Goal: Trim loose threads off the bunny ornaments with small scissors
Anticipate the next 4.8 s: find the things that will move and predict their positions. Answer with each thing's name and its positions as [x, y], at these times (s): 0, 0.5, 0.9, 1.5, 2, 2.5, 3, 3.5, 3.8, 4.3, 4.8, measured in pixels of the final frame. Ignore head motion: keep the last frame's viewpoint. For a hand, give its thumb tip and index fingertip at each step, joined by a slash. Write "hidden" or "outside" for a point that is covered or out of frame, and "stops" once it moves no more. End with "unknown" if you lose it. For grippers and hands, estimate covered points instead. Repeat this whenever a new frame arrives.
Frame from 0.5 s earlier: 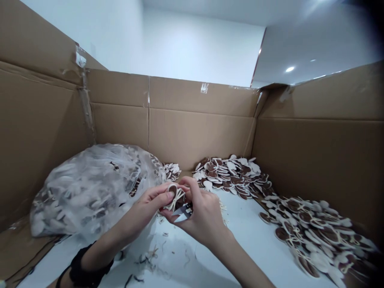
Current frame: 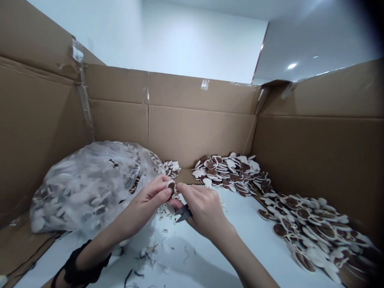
brown and white bunny ornament: [172, 191] [178, 195] [174, 212] [175, 200] [167, 196] [171, 191] [170, 194] [173, 200] [203, 254] [186, 208] [185, 203]
small black scissors: [184, 213] [190, 208] [194, 214] hidden hidden [191, 200] [181, 202] [188, 204] [199, 191] [210, 206] [209, 202]
left hand: [173, 186]/[174, 207] [176, 192]/[176, 211] [178, 197]/[183, 214] [167, 184]/[173, 195] [169, 178]/[177, 190] [165, 175]/[169, 188] [165, 179]/[165, 196] [169, 184]/[173, 204] [199, 224]/[203, 240] [171, 196]/[176, 209] [171, 200]/[179, 216]
right hand: [172, 197]/[174, 196] [167, 204]/[182, 208] [177, 202]/[181, 219] [227, 153]/[226, 164] [209, 177]/[211, 175] [190, 195]/[189, 203] [182, 204]/[176, 210] [184, 202]/[179, 209] [200, 191]/[199, 199] [186, 199]/[186, 205] [187, 189]/[190, 204]

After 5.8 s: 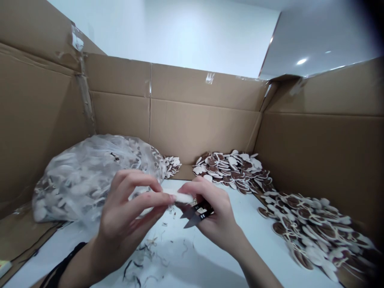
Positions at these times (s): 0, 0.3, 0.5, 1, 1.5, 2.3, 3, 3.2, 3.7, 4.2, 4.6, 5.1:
brown and white bunny ornament: [183, 199] [178, 207] [184, 206] [184, 202] [180, 192] [170, 183] [177, 193] [176, 198] [179, 209] [202, 187] [179, 199] [165, 188]
small black scissors: [196, 213] [199, 210] [202, 206] [200, 192] [194, 177] [190, 201] [192, 194] [193, 195] [195, 189] [223, 175] [195, 182] [193, 183]
left hand: [161, 194]/[175, 200] [164, 195]/[170, 204] [171, 209]/[175, 212] [172, 201]/[178, 213] [175, 193]/[176, 212] [170, 185]/[162, 194] [171, 189]/[175, 204] [174, 189]/[173, 207] [178, 189]/[169, 208] [149, 206]/[133, 225] [145, 199]/[152, 188] [171, 177]/[157, 190]
right hand: [183, 201]/[179, 200] [174, 201]/[179, 214] [181, 191]/[185, 211] [179, 184]/[187, 202] [181, 172]/[188, 182] [173, 187]/[175, 190] [176, 181]/[182, 199] [179, 181]/[181, 204] [183, 180]/[171, 203] [209, 164]/[204, 174] [181, 174]/[186, 195] [180, 176]/[185, 203]

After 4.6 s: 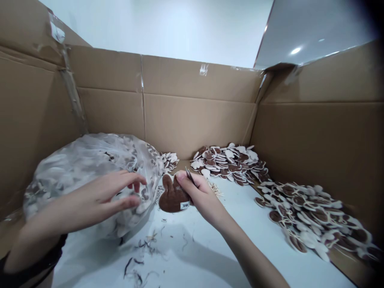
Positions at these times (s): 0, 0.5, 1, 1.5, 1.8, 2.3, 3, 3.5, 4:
brown and white bunny ornament: [175, 196] [159, 186] [164, 186] [159, 190] [161, 204] [158, 258] [165, 177] [157, 178] [158, 188]
small black scissors: [190, 178] [188, 179] [188, 190] [179, 195] [191, 206] [197, 236] [181, 197] [175, 182] [198, 174]
left hand: [140, 198]/[147, 187] [165, 175]/[151, 189] [165, 182]/[167, 190] [171, 198]/[169, 195] [167, 214]/[165, 215] [145, 277]/[150, 256] [172, 176]/[168, 184] [168, 183]/[160, 188] [167, 201]/[156, 217]
right hand: [175, 171]/[182, 192] [175, 173]/[181, 200] [166, 185]/[176, 198] [174, 189]/[179, 198] [173, 203]/[183, 213] [175, 239]/[185, 262] [191, 157]/[191, 177] [168, 176]/[172, 182] [185, 166]/[184, 191]

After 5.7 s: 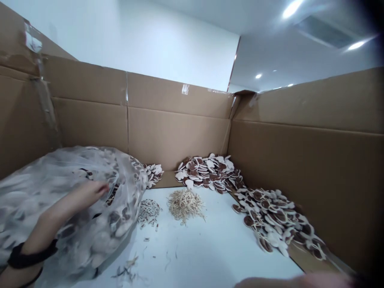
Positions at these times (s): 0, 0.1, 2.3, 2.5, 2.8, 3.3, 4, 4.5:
small black scissors: hidden hidden hidden hidden hidden [194, 201] [168, 192] [168, 192]
brown and white bunny ornament: hidden hidden hidden hidden [108, 192] [139, 174] [159, 181] [151, 182]
cream string bow: hidden hidden hidden hidden hidden [138, 161] [162, 178] [158, 173]

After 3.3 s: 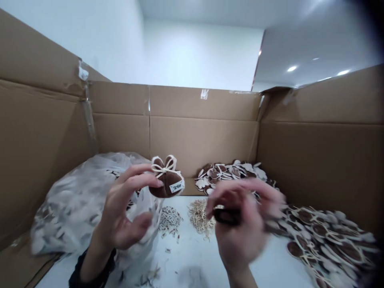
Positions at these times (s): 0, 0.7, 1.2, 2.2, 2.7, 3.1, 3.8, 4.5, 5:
small black scissors: [227, 216] [194, 202] [194, 201] [193, 200] [204, 201] [200, 203] [207, 210] [215, 219] [210, 226]
brown and white bunny ornament: [166, 181] [184, 189] [175, 190] [175, 200] [179, 192] [177, 192] [179, 190] [176, 217] [172, 226]
cream string bow: [165, 168] [187, 185] [182, 180] hidden hidden hidden hidden hidden hidden
left hand: [155, 205]/[160, 187] [176, 202]/[188, 177] [175, 201]/[180, 178] [177, 201]/[179, 191] [184, 194]/[181, 183] [174, 189]/[177, 187] [191, 201]/[182, 182] [175, 209]/[180, 199] unknown
right hand: [203, 183]/[193, 175] [168, 195]/[185, 194] [182, 183]/[186, 197] [179, 185]/[185, 205] [185, 185]/[184, 205] [185, 185]/[177, 207] [176, 189]/[186, 197] [189, 202]/[192, 235] [189, 207]/[195, 252]

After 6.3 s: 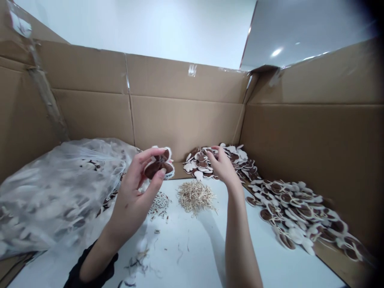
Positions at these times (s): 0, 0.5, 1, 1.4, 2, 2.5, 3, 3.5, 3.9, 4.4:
small black scissors: [208, 166] [192, 170] [174, 176] [175, 176] [176, 174] [180, 172] [175, 176] [174, 185] [172, 173] [166, 174]
brown and white bunny ornament: [160, 166] [163, 166] [160, 167] [161, 167] [165, 167] [164, 165] [166, 171] [159, 174] [161, 169] [158, 167]
left hand: [161, 168]/[164, 152] [158, 166]/[162, 152] [160, 171]/[159, 159] [161, 171]/[161, 159] [158, 167]/[158, 159] [164, 172]/[162, 162] [163, 171]/[160, 168] [155, 170]/[154, 167] [162, 178]/[163, 169] [157, 176]/[159, 176]
right hand: [207, 152]/[209, 149] [188, 171]/[177, 161] [172, 176]/[172, 184] [173, 175]/[171, 182] [175, 176]/[176, 186] [175, 171]/[175, 178] [176, 166]/[183, 177] [173, 167]/[176, 181] [178, 166]/[180, 163] [168, 165]/[175, 162]

